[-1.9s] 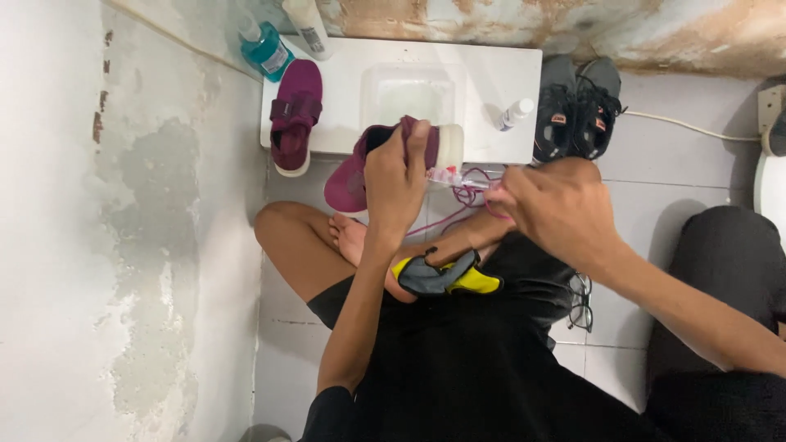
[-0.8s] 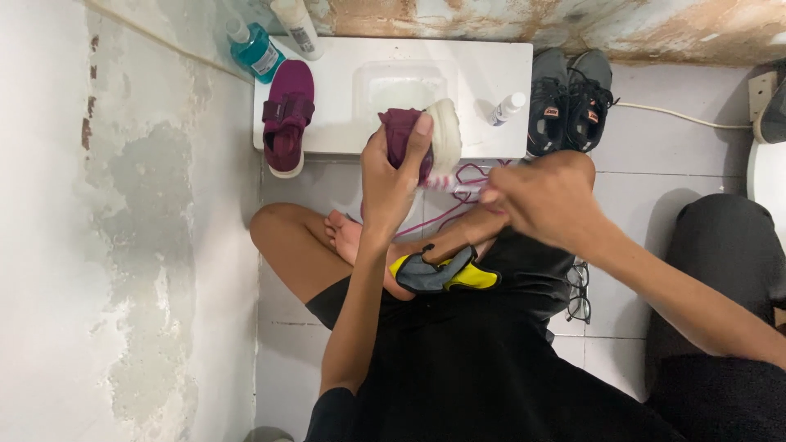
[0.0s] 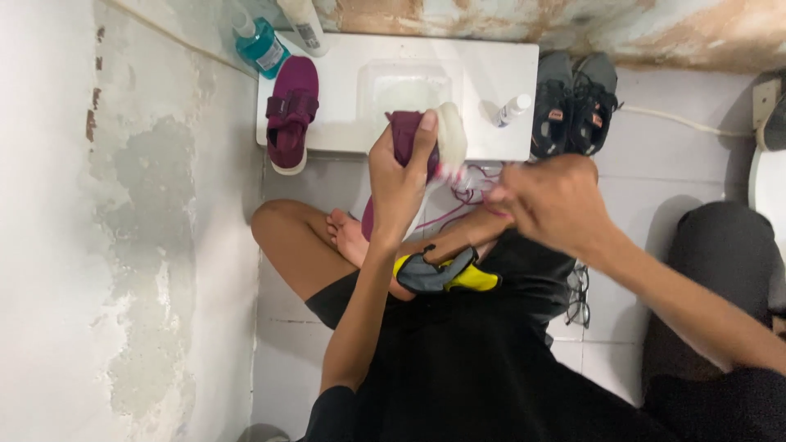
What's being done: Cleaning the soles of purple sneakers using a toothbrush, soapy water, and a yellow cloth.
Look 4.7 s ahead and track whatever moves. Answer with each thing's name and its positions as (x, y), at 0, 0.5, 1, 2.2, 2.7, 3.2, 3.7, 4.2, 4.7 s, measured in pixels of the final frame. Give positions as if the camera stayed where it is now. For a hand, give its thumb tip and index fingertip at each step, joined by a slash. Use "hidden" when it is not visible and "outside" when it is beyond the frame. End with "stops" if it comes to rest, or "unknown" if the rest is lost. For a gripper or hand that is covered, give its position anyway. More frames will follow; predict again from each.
purple sneaker with white sole: (418, 153) (417, 154) (415, 150) (434, 149) (425, 151) (410, 148) (352, 183) stops
pink and white toothbrush: (484, 185) (484, 182) (483, 177) (488, 183) (492, 185) (474, 189) (437, 115) (411, 116) (413, 108)
left hand: (437, 115)/(429, 153) (434, 114)/(426, 150) (429, 110)/(428, 145) (439, 115)/(433, 149) (436, 116)/(430, 152) (414, 116)/(415, 143) (336, 139)/(348, 170) (335, 143)/(342, 172) (340, 142)/(346, 178)
right hand: (495, 189)/(518, 193) (497, 184)/(507, 183) (502, 175)/(511, 180) (502, 185)/(511, 180) (507, 190)/(514, 188) (485, 190)/(498, 186) (444, 124)/(448, 114) (419, 122)/(423, 122) (420, 118)/(424, 118)

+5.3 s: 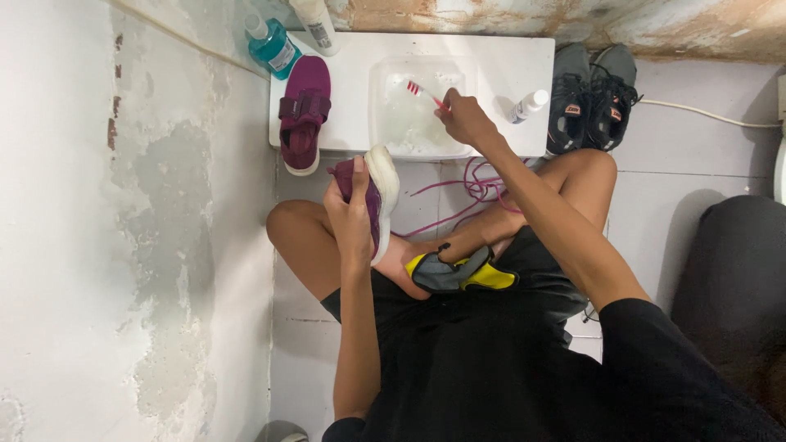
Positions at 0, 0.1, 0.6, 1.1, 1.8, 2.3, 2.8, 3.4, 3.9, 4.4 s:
purple sneaker with white sole: (372, 199) (375, 199) (373, 201) (374, 201) (378, 194) (392, 173) (401, 160) (409, 162) (419, 163) (426, 163)
pink and white toothbrush: (438, 103) (436, 109) (430, 107) (425, 121) (463, 98) (465, 117) (463, 173) (461, 190) (474, 176) (490, 156)
left hand: (362, 157)/(367, 188) (365, 155)/(367, 187) (361, 156)/(367, 186) (365, 159)/(369, 190) (367, 150)/(371, 185) (386, 132)/(387, 161) (396, 113)/(398, 147) (392, 103)/(398, 134) (392, 100)/(406, 114) (392, 98)/(420, 105)
right hand: (440, 111)/(448, 108) (439, 115)/(446, 117) (436, 116)/(445, 119) (439, 133)/(437, 133) (470, 99)/(473, 109) (479, 127)/(474, 131) (482, 177)/(473, 171) (478, 186)/(473, 176) (491, 181)/(493, 179) (509, 167)/(508, 154)

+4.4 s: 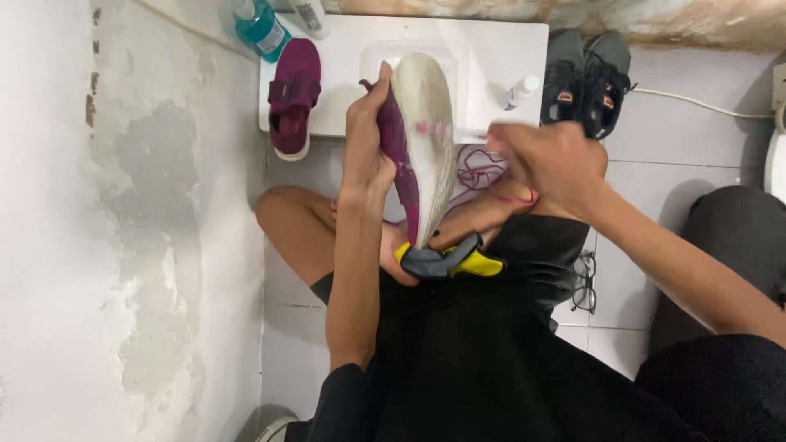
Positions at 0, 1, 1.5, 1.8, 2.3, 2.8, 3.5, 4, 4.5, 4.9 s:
purple sneaker with white sole: (414, 142) (411, 131) (412, 135) (418, 130) (430, 132) (430, 132) (404, 130) (381, 155) (387, 125) (412, 123)
pink and white toothbrush: (479, 135) (464, 181) (464, 199) (463, 207) (506, 112) (494, 141) (496, 140) (462, 148) (445, 173) (468, 169)
left hand: (379, 74)/(408, 83) (373, 63)/(402, 73) (380, 69)/(403, 77) (389, 69)/(410, 75) (428, 93)/(431, 107) (438, 117)/(436, 136) (439, 126)/(420, 160) (370, 140)/(376, 132) (352, 142)/(362, 137) (387, 157)/(381, 179)
right hand: (498, 146)/(497, 133) (501, 177)/(487, 166) (487, 199)/(488, 188) (498, 201)/(477, 189) (518, 128)/(517, 120) (503, 150)/(498, 144) (501, 149)/(494, 149) (469, 159)/(458, 164) (457, 178)/(450, 193) (470, 182)/(472, 183)

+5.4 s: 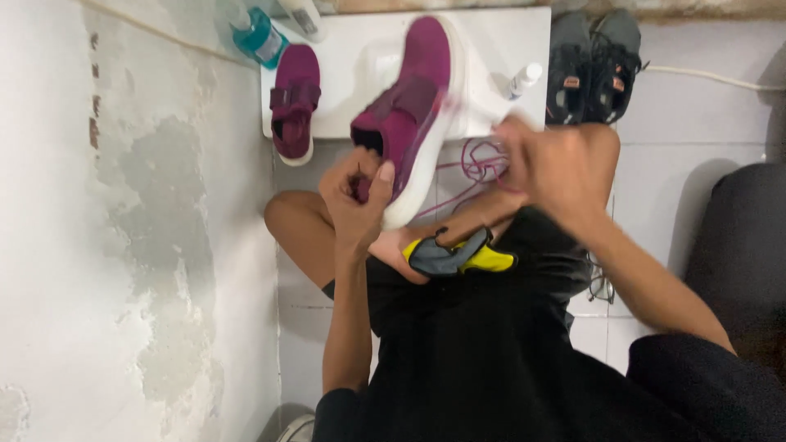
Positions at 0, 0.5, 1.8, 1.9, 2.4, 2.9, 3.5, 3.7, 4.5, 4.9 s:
purple sneaker with white sole: (409, 119) (410, 109) (416, 109) (411, 121) (422, 109) (411, 108) (412, 116) (413, 103) (417, 115) (421, 119)
pink and white toothbrush: (493, 125) (454, 203) (451, 201) (478, 130) (453, 199) (478, 140) (497, 110) (461, 190) (483, 129) (483, 124)
left hand: (390, 162)/(381, 189) (391, 153)/(387, 183) (359, 137)/(391, 162) (354, 143)/(406, 161) (366, 125)/(393, 156) (372, 130)/(394, 156) (346, 155)/(396, 162) (344, 156)/(385, 167) (354, 181)/(391, 177) (359, 174)/(398, 174)
right hand: (505, 137)/(522, 152) (457, 210)/(472, 214) (463, 206)/(464, 200) (475, 150)/(487, 158) (463, 211)/(465, 200) (480, 162)/(502, 181) (496, 124)/(505, 140) (481, 197)/(475, 181) (482, 151)/(495, 147) (484, 147)/(504, 162)

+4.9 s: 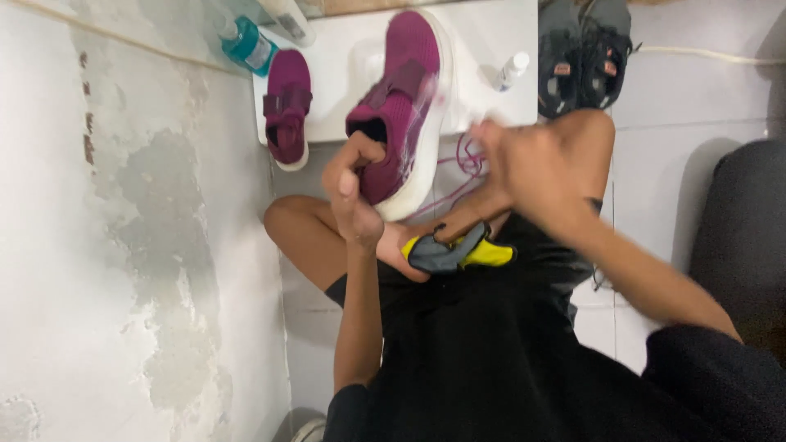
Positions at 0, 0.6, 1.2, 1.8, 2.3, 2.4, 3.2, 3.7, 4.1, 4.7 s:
purple sneaker with white sole: (402, 114) (407, 112) (414, 114) (421, 112) (398, 99) (391, 102) (401, 106) (359, 160) (366, 163) (379, 161)
pink and white toothbrush: (468, 115) (463, 107) (475, 100) (467, 116) (461, 169) (473, 122) (444, 182) (513, 114) (496, 80) (498, 84)
left hand: (344, 172)/(384, 170) (361, 166)/(401, 169) (385, 176)/(409, 159) (402, 165)/(415, 161) (345, 148)/(386, 157) (345, 147)/(388, 155) (337, 148)/(372, 165) (306, 195)/(337, 195) (309, 191)/(342, 200) (321, 179)/(358, 191)
right hand: (470, 139)/(493, 152) (463, 128)/(475, 132) (473, 119)/(494, 129) (466, 133)/(492, 146) (477, 188)/(468, 177) (473, 142)/(482, 153) (457, 197)/(455, 188) (519, 122)/(529, 131) (504, 106)/(507, 82) (465, 256)/(465, 220)

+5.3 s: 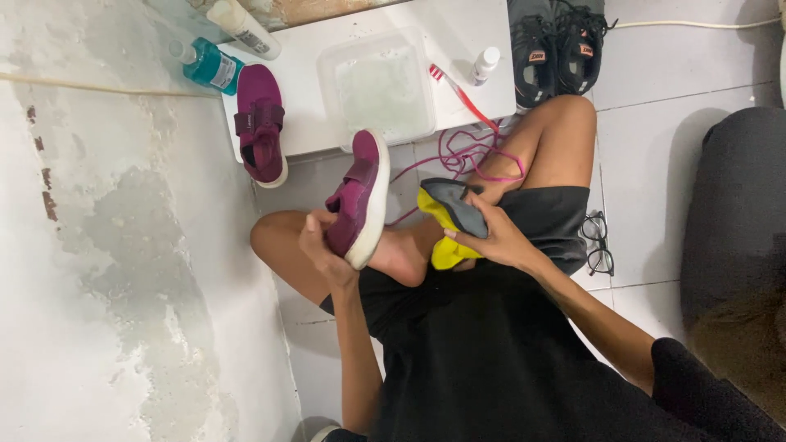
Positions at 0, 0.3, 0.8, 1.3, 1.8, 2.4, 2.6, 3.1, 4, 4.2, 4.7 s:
purple sneaker with white sole: (360, 200) (375, 197) (386, 173) (386, 173) (386, 173) (421, 198) (405, 206) (410, 200) (382, 187) (375, 182) (367, 175)
yellow and gray cloth: (452, 222) (424, 227) (439, 220) (467, 253) (452, 223) (439, 210) (428, 199) (438, 159) (505, 116) (428, 163) (484, 263)
left hand: (306, 221)/(340, 230) (381, 218)/(381, 210) (391, 204)/(388, 226) (477, 264)/(445, 210) (466, 225)/(436, 206) (383, 198)/(419, 221) (341, 204)/(405, 219) (398, 208)/(397, 204) (280, 262)/(331, 227) (309, 234)/(352, 210) (268, 230)/(339, 202)
right hand: (449, 235)/(462, 223) (454, 228)/(453, 245) (497, 194)/(500, 223) (468, 214)/(454, 234) (474, 193)/(482, 238) (421, 291)/(411, 184) (441, 221)/(419, 198) (454, 167)/(432, 153) (542, 128)/(520, 122) (429, 202)/(412, 185) (501, 208)/(500, 212)

